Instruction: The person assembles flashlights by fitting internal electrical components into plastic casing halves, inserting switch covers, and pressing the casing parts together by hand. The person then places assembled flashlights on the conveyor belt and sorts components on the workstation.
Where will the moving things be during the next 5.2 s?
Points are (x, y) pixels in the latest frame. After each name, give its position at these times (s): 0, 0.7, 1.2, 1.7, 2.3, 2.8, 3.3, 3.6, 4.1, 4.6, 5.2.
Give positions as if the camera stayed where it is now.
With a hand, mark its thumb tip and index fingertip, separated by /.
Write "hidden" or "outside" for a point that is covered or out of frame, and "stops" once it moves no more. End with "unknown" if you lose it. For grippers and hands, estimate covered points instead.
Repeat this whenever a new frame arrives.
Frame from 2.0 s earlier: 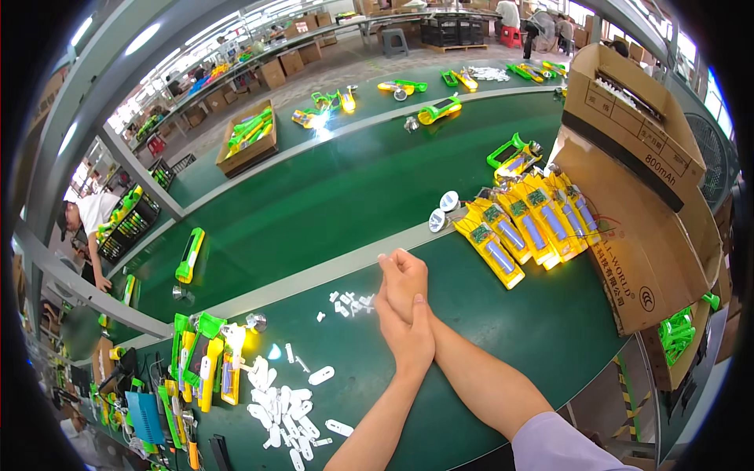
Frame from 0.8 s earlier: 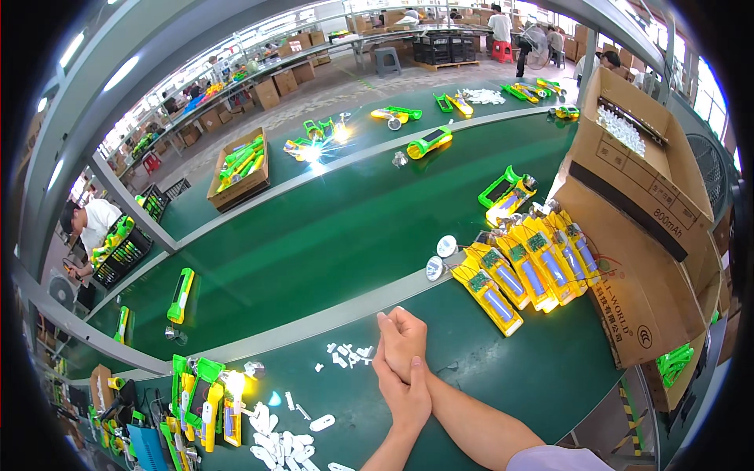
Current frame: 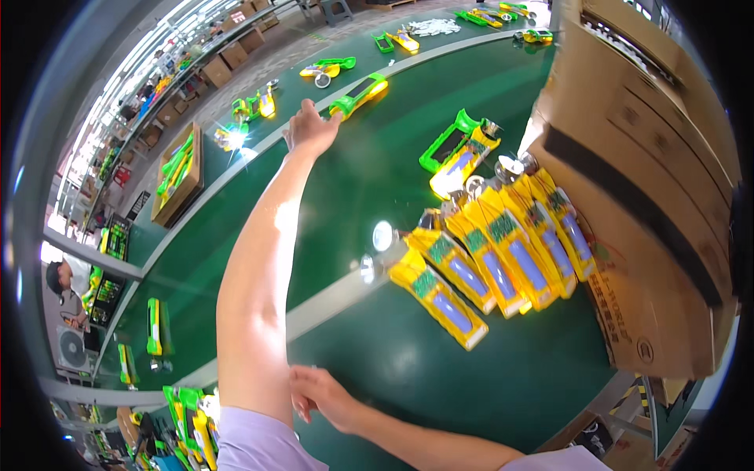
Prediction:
green and yellow flashlight: (358, 95) (364, 126) (322, 352) (318, 314) (316, 314) (316, 309) (319, 308) (320, 307) (326, 309) (327, 310) (322, 314)
left hand: (341, 117)/(313, 106) (344, 158)/(324, 129) (270, 358)/(282, 325) (322, 344)/(289, 318) (302, 336)/(284, 309) (315, 333)/(287, 304) (318, 336)/(294, 303) (327, 332)/(297, 300) (333, 331)/(306, 299) stops
right hand: (284, 378)/(287, 394) (318, 326)/(309, 342) (325, 342)/(293, 355) (330, 298)/(304, 301) (328, 298)/(310, 306) (332, 292)/(314, 297) (329, 294)/(313, 297) (332, 291)/(314, 295) (334, 289)/(313, 296) stops

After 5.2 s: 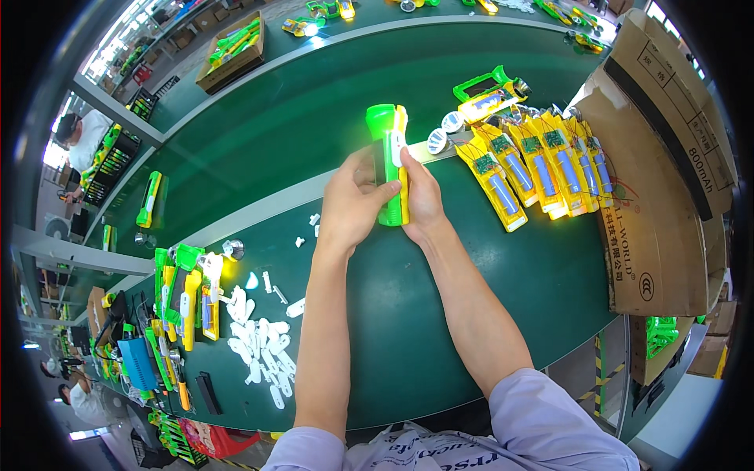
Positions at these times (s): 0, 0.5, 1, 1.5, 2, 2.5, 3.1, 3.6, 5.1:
green and yellow flashlight: (390, 165) (380, 165) (374, 166) (372, 164) (382, 151) (161, 460) (276, 402) (278, 411) hidden
green and yellow flashlight: (487, 94) (487, 94) (487, 94) (487, 94) (487, 94) (487, 94) (487, 94) (487, 94) (449, 99)
left hand: (396, 184)/(374, 152) (368, 174)/(366, 158) (350, 167)/(357, 153) (393, 179)/(361, 154) (403, 172)/(365, 141) (172, 444)/(155, 441) (288, 392)/(281, 404) (250, 424)/(250, 429) (445, 110)/(433, 81)
right hand: (408, 146)/(377, 152) (404, 150)/(380, 152) (409, 145)/(381, 147) (389, 153)/(373, 150) (417, 138)/(389, 137) (404, 124)/(385, 129) (397, 133)/(397, 133) (389, 136)/(388, 140) (351, 154)/(351, 162)

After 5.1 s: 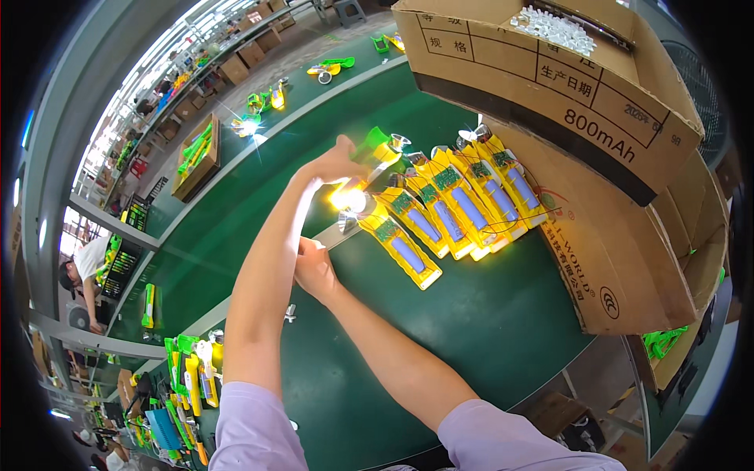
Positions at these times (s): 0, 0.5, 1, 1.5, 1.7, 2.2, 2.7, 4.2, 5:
green and yellow flashlight: (366, 165) (366, 166) (341, 173) (307, 182) (291, 190) (273, 247) (281, 251) (283, 268) (279, 269)
left hand: (366, 176)/(352, 150) (377, 185)/(357, 140) (353, 183)/(329, 145) (319, 196)/(300, 159) (304, 202)/(287, 166) (287, 256)/(251, 234) (253, 258)/(266, 246) (290, 279)/(272, 260) (285, 284)/(267, 262)
right hand: (280, 250)/(285, 254) (292, 246)/(294, 253) (284, 251)/(288, 255) (287, 248)/(285, 254) (305, 227)/(301, 220) (293, 235)/(278, 237) (299, 230)/(289, 232) (294, 240)/(294, 216) (315, 222)/(307, 218)

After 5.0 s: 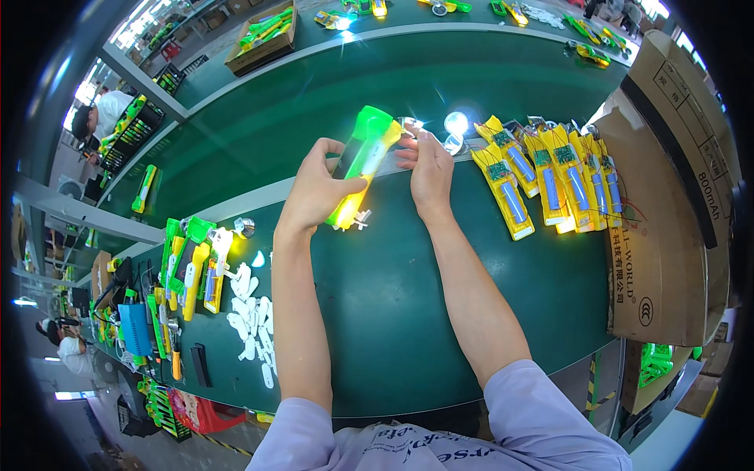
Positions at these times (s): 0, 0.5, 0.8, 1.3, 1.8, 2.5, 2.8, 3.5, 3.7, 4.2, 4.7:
green and yellow flashlight: (363, 167) (361, 149) (361, 146) (375, 145) (377, 144) (384, 144) (381, 140) (380, 143) (381, 143) (381, 143) (368, 150)
left hand: (368, 185)/(349, 155) (366, 153)/(348, 140) (339, 132)/(344, 143) (354, 139)/(368, 144) (355, 136)/(369, 143) (381, 146)/(374, 142) (386, 145)/(364, 137) (384, 145)/(370, 142) (383, 144)/(370, 143) (388, 145)/(372, 141) (375, 154)/(359, 148)
right hand: (421, 133)/(405, 126) (379, 146)/(363, 143) (391, 136)/(373, 130) (408, 131)/(384, 127) (411, 130)/(386, 129) (412, 129)/(387, 129) (406, 130)/(384, 133) (400, 138)/(384, 134) (400, 137)/(385, 134) (392, 141)/(381, 132) (384, 148)/(366, 141)

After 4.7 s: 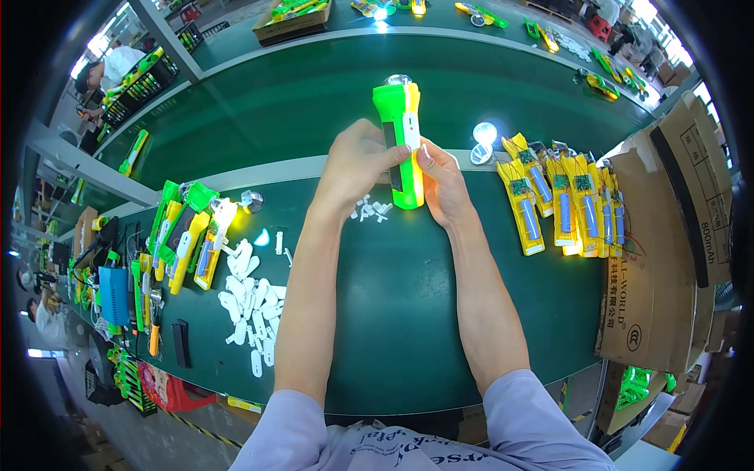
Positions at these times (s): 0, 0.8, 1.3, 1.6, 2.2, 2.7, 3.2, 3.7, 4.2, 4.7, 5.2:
green and yellow flashlight: (401, 144) (414, 124) (426, 139) (432, 137) (468, 226) (467, 246) (463, 251) (456, 257) (457, 257) (458, 259) (440, 261)
white oval switch cover: hidden hidden hidden hidden (265, 284) (389, 269) (406, 264) (426, 258) (431, 256) (440, 250) (421, 266)
left hand: (408, 149)/(390, 140) (432, 147)/(402, 129) (404, 165)/(383, 143) (259, 269)/(253, 263) (273, 294)/(262, 280) (382, 267)/(387, 246) (377, 287)/(386, 266) (422, 272)/(421, 250) (433, 265)/(425, 239) (439, 272)/(437, 254) (435, 262)/(429, 252)
right hand: (419, 145)/(398, 134) (393, 160)/(410, 137) (406, 156)/(424, 141) (408, 162)/(424, 142) (444, 260)/(451, 224) (454, 280)/(453, 245) (449, 291)/(447, 250) (444, 295)/(439, 251) (441, 296)/(438, 251) (445, 294)/(440, 251) (428, 298)/(445, 269)

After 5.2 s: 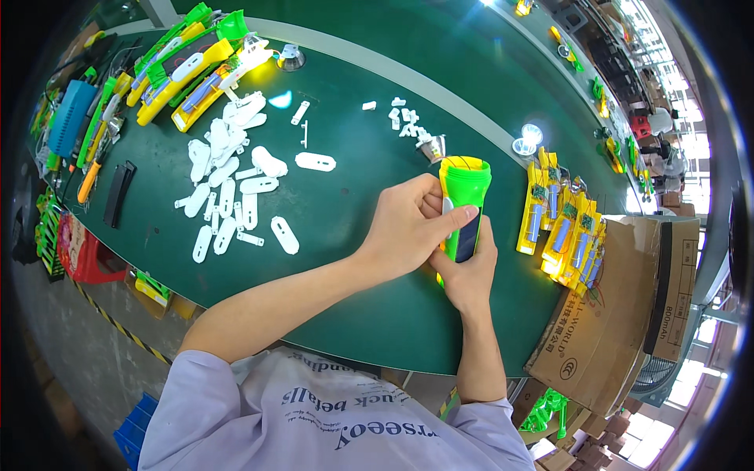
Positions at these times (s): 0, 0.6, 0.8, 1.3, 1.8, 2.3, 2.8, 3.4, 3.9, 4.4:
green and yellow flashlight: (462, 214) (455, 210) (459, 212) (455, 221) (435, 241) (494, 237) (482, 237) (474, 238) (469, 235) (460, 218)
white oval switch cover: (447, 208) hidden hidden hidden (440, 250) (472, 242) (502, 235) (494, 235) (489, 231) hidden
small white switch button: (369, 105) (369, 105) (369, 105) (369, 105) (369, 105) (425, 159) (482, 224) (479, 222) (471, 219) (466, 209)
left hand: (466, 212)/(458, 200) (465, 223)/(458, 175) (469, 228)/(462, 178) (470, 227)/(462, 196) (451, 203)/(440, 173) (369, 102)/(372, 96) (472, 225)/(480, 219) (468, 222)/(469, 213) (460, 218)/(461, 211) (469, 206)/(464, 187)

